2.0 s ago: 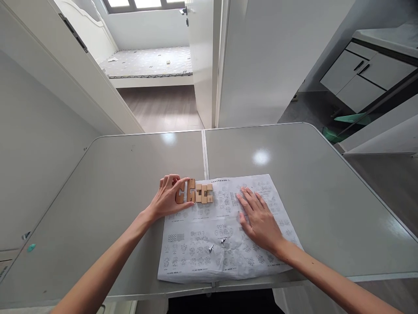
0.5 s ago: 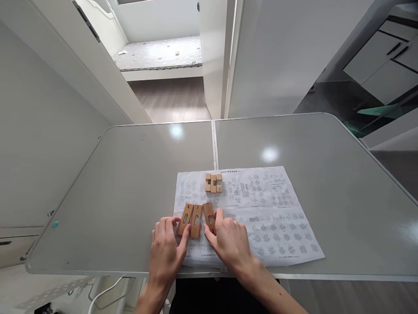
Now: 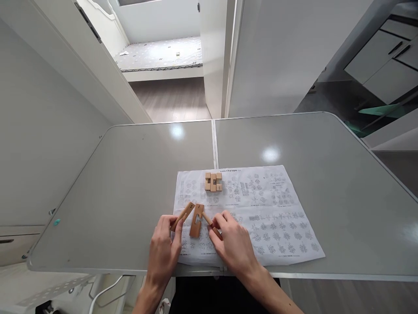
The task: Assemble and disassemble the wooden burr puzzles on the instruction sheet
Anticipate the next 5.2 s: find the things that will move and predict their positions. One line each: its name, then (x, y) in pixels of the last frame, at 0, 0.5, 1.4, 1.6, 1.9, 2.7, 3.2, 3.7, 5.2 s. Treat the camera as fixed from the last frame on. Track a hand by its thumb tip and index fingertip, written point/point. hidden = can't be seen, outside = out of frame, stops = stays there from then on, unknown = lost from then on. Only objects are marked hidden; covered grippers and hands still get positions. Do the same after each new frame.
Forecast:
flat brown slotted wooden slat: (183, 216) (196, 225) (203, 231) (202, 231) (203, 231) (207, 231) (194, 224) (196, 226) (207, 233)
flat brown wooden slat marked 2: (211, 224) (213, 239) (216, 242) (216, 242) (217, 242) (219, 242) (208, 239) stops
left hand: (182, 220)/(182, 225) (196, 233)/(197, 225) (198, 242)/(202, 228) (198, 242)/(202, 228) (199, 242)/(203, 227) (202, 245)/(206, 228) (189, 237)/(190, 222) (190, 238)/(193, 225) (199, 242)/(199, 228)
right hand: (213, 226)/(214, 233) (211, 238)/(215, 244) (215, 242)/(219, 248) (214, 242)/(219, 249) (215, 240)/(220, 248) (217, 239)/(221, 246) (215, 245)/(219, 252) (213, 251)/(219, 262) (212, 249)/(224, 263)

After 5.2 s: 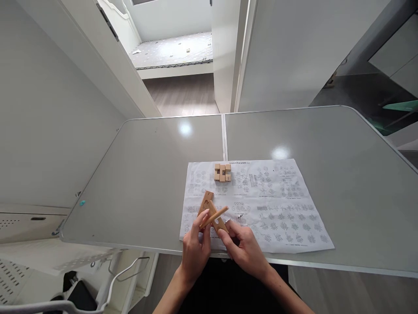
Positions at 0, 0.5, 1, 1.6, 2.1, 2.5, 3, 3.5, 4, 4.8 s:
flat brown slotted wooden slat: (214, 217) (212, 216) (207, 212) (192, 206) (197, 216) (204, 222) (209, 225) (207, 229) (207, 228) (222, 238)
flat brown wooden slat with side notch: (206, 203) (206, 203) (206, 203) (203, 206) (224, 218) (227, 222) (232, 224) (232, 225) (230, 231) (224, 245)
flat brown wooden slat marked 2: (217, 220) (216, 222) (209, 218) (195, 216) (209, 216) (214, 226) (217, 229) (217, 235) (217, 233) (231, 240)
left hand: (206, 225)/(207, 212) (206, 224)/(210, 213) (200, 221)/(203, 211) (187, 216)/(187, 206) (198, 216)/(205, 214) (205, 221)/(212, 226) (211, 226)/(215, 233) (209, 228)/(216, 233) (210, 225)/(217, 228) (211, 225)/(223, 227)
right hand: (219, 230)/(231, 244) (219, 231)/(230, 245) (220, 230)/(227, 246) (204, 218)/(202, 194) (220, 237)/(229, 205) (224, 241)/(230, 207) (227, 240)/(231, 212) (227, 242)/(232, 215) (226, 253)/(231, 220) (224, 263)/(226, 228)

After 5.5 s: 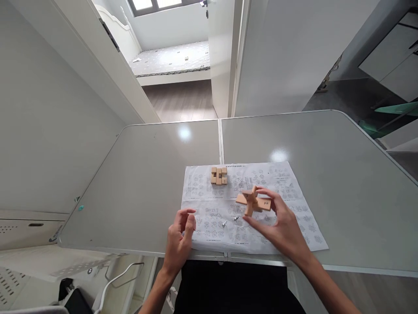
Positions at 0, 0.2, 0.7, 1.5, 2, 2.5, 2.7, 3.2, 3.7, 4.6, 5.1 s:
flat brown slotted wooden slat: (252, 201) (263, 180) (274, 164) (276, 161) stops
flat brown wooden slat with side notch: (251, 203) (264, 183) (274, 167) stops
flat brown wooden slat marked 2: (255, 202) (265, 182) (275, 166) (278, 162) stops
pale notched wooden block: (214, 176) (214, 176) (214, 176) (214, 176) (214, 176) (221, 188) (224, 193) (233, 207) (227, 208) (234, 235) (217, 199)
pale notched wooden block marked 3: (225, 176) (225, 176) (225, 176) (225, 176) (225, 176) (226, 175) (230, 181) (246, 204) (252, 207) (240, 240) (264, 224)
left hand: (192, 216)/(195, 215) (189, 214)/(189, 215) (190, 213)/(190, 214) (192, 213)/(192, 214) (224, 194)/(218, 180) (230, 180)/(227, 165) (230, 187)/(233, 172) (237, 226)/(239, 191) (233, 224)/(227, 192) (226, 242)/(246, 219) (218, 207)/(218, 187)
right hand: (244, 216)/(255, 193) (254, 189)/(268, 174) (265, 168)/(279, 162) (271, 199)/(285, 185) (265, 213)/(261, 209) (265, 212)/(260, 209) (265, 212)/(260, 210) (249, 220)/(253, 196) (249, 217)/(253, 197) (245, 256)/(229, 222) (263, 238)/(261, 210)

